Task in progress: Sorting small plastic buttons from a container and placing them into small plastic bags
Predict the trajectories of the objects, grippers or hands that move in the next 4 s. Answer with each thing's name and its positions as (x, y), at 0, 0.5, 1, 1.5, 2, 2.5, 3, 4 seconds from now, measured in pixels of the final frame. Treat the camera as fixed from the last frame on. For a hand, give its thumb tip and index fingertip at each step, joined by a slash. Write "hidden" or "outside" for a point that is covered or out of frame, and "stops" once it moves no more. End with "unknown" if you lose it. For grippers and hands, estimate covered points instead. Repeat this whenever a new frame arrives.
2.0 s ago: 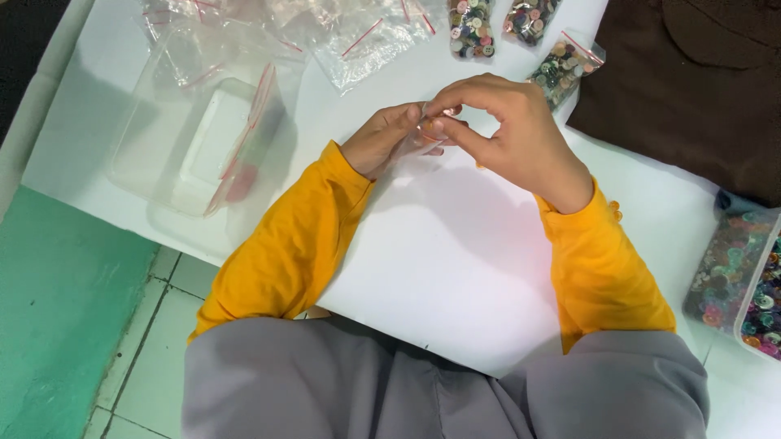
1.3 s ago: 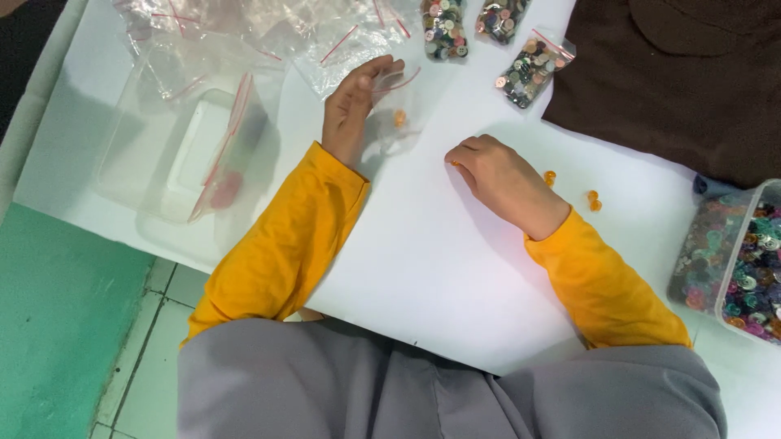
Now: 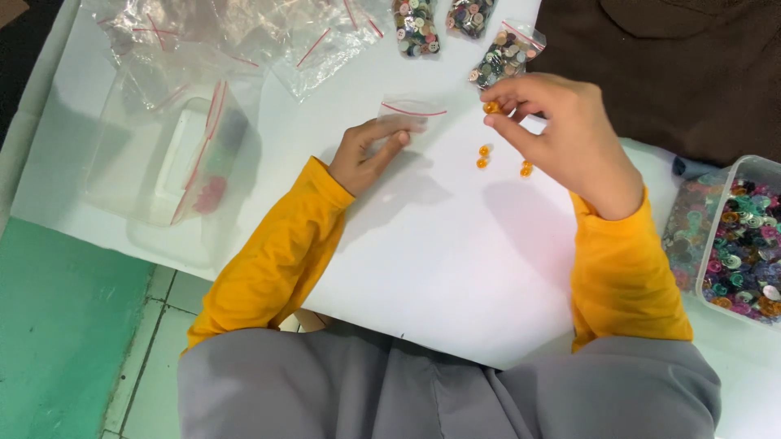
small clear zip bag with red seal: (409, 128) (503, 120) (477, 130) (473, 122) (469, 128) (470, 131) (460, 133) (435, 108)
pair of orange buttons: hidden (501, 156) (474, 167) (461, 155) (452, 153) (453, 159) (435, 159) hidden
pair of orange buttons: (492, 107) (537, 112) (502, 117) (518, 99) (519, 98) (483, 117) (454, 154) hidden
left hand: (406, 136)/(421, 128) (507, 143)/(525, 122) (457, 95)/(501, 102) (454, 86)/(500, 94) (459, 105)/(500, 111) (458, 103)/(506, 117) (452, 114)/(489, 132) (424, 68)/(473, 74)
right hand: (487, 118)/(486, 104) (529, 127)/(525, 104) (496, 128)/(492, 114) (515, 107)/(510, 89) (512, 107)/(512, 90) (489, 113)/(491, 93) (494, 122)/(495, 123) (482, 151)/(481, 149)

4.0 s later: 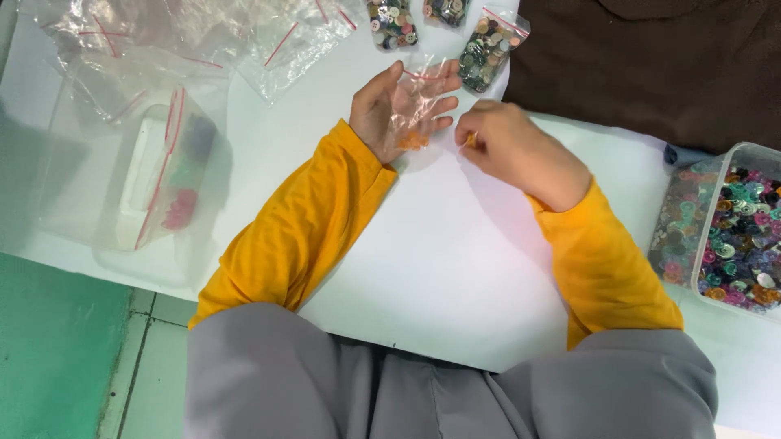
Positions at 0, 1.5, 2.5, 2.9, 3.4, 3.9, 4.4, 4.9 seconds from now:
small clear zip bag with red seal: (416, 106) (462, 142) (518, 135) (519, 154) (524, 147) (541, 127) (538, 115) (560, 105)
left hand: (401, 64)/(455, 67) (446, 98)/(497, 113) (513, 92)/(557, 102) (531, 124)/(566, 133) (519, 100)/(561, 118) (527, 99)/(565, 104) (537, 143)/(541, 129) (536, 148)/(539, 127)
right hand: (468, 148)/(466, 147) (530, 184)/(520, 177) (556, 193)/(568, 177) (618, 145)/(620, 135) (596, 149)/(608, 111) (546, 145)/(544, 143) (541, 147)/(545, 138) (563, 135)/(559, 128)

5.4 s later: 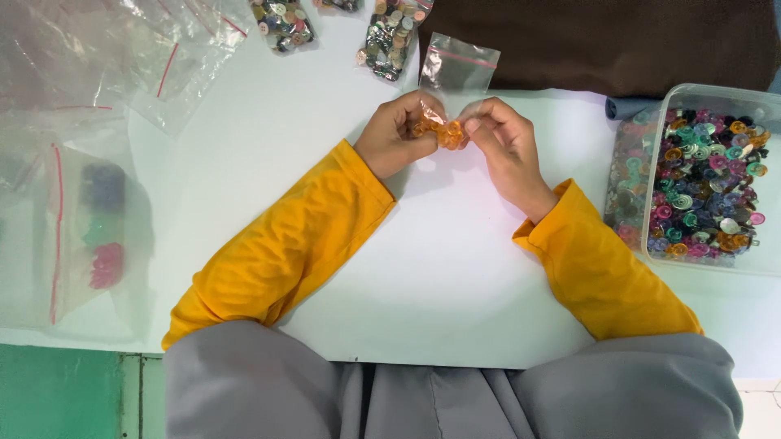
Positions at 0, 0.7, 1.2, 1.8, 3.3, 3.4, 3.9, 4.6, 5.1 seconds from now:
small clear zip bag with red seal: (453, 91) (459, 92) (461, 92) (460, 91) (466, 88) (465, 88) (469, 90) (465, 98) (475, 101)
left hand: (436, 138)/(447, 116) (449, 141)/(451, 118) (447, 137)/(447, 114) (454, 145)/(452, 116) (451, 127)/(450, 109) stops
right hand: (465, 120)/(459, 122) (457, 125)/(456, 121) (462, 126)/(461, 119) (457, 131)/(463, 110) (475, 114)/(469, 107) (471, 116)/(467, 110) (456, 133)/(465, 109) (456, 130)/(462, 110) (459, 131)/(464, 101)

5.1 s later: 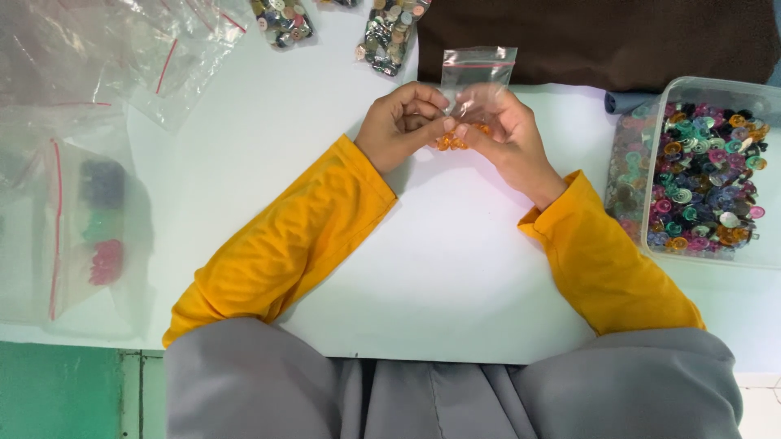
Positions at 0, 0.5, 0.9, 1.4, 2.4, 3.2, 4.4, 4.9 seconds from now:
small clear zip bag with red seal: (472, 98) (479, 91) (481, 90) (482, 91) (458, 93) (456, 136) (451, 146) (446, 154)
left hand: (450, 125)/(446, 105) (453, 136)/(449, 124) (453, 132)/(449, 120) (453, 128)/(451, 117) (460, 140)/(451, 115) (436, 105)/(433, 109) (451, 118)/(444, 121) (449, 118)/(442, 128)
right hand: (457, 127)/(461, 98) (464, 120)/(472, 95) (464, 115)/(473, 90) (466, 120)/(474, 103) (465, 119)/(465, 112) (478, 109)/(470, 114) (466, 113)/(474, 123) (460, 122)/(462, 121)

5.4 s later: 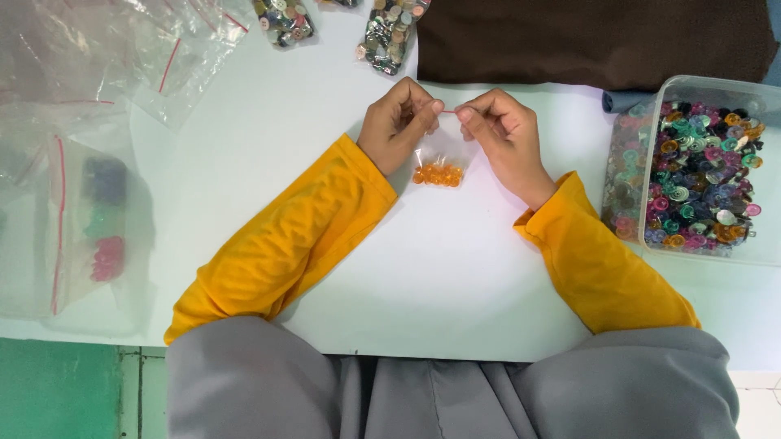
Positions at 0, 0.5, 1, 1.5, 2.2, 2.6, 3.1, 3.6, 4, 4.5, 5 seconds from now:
small clear zip bag with red seal: (443, 144) (443, 140) (441, 144) (443, 147) (443, 145) (442, 141) (435, 114) (452, 94) (459, 108) (368, 152) (74, 204)
left hand: (439, 104)/(428, 115) (441, 107)/(432, 110) (448, 117)/(439, 125) (446, 114)/(442, 126) (442, 113)/(436, 122) (437, 108)/(430, 120) (412, 82)/(408, 101) (440, 118)/(425, 117) (447, 133)/(435, 123) (338, 197)/(329, 194) outside
right hand: (463, 111)/(462, 119) (470, 107)/(472, 120) (461, 114)/(464, 120) (457, 120)/(461, 118) (458, 119)/(458, 119) (468, 109)/(464, 117) (448, 137)/(443, 106) (468, 110)/(458, 110) (455, 124)/(453, 113) (345, 198)/(337, 179) outside

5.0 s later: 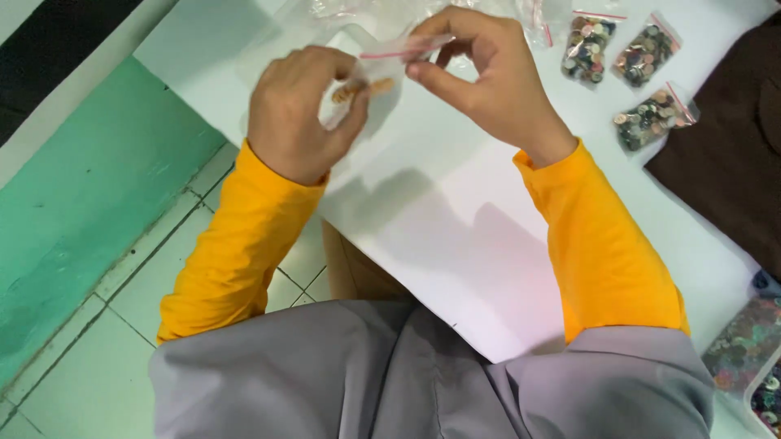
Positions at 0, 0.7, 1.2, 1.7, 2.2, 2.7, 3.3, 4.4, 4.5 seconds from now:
small clear zip bag with red seal: (388, 68) (338, 87) (339, 92) (334, 103) (334, 103) (334, 103) (334, 103) hidden hidden
left hand: (358, 89)/(354, 81) (314, 98)/(304, 96) (328, 104)/(316, 94) (445, 160)/(445, 138) (559, 183)/(563, 168) (678, 294)/(723, 278) outside outside outside
right hand: (408, 65)/(407, 48) (343, 63)/(331, 68) (362, 42)/(339, 42) (460, 140)/(455, 127) (571, 187)/(578, 173) (718, 314)/(728, 304) outside outside outside

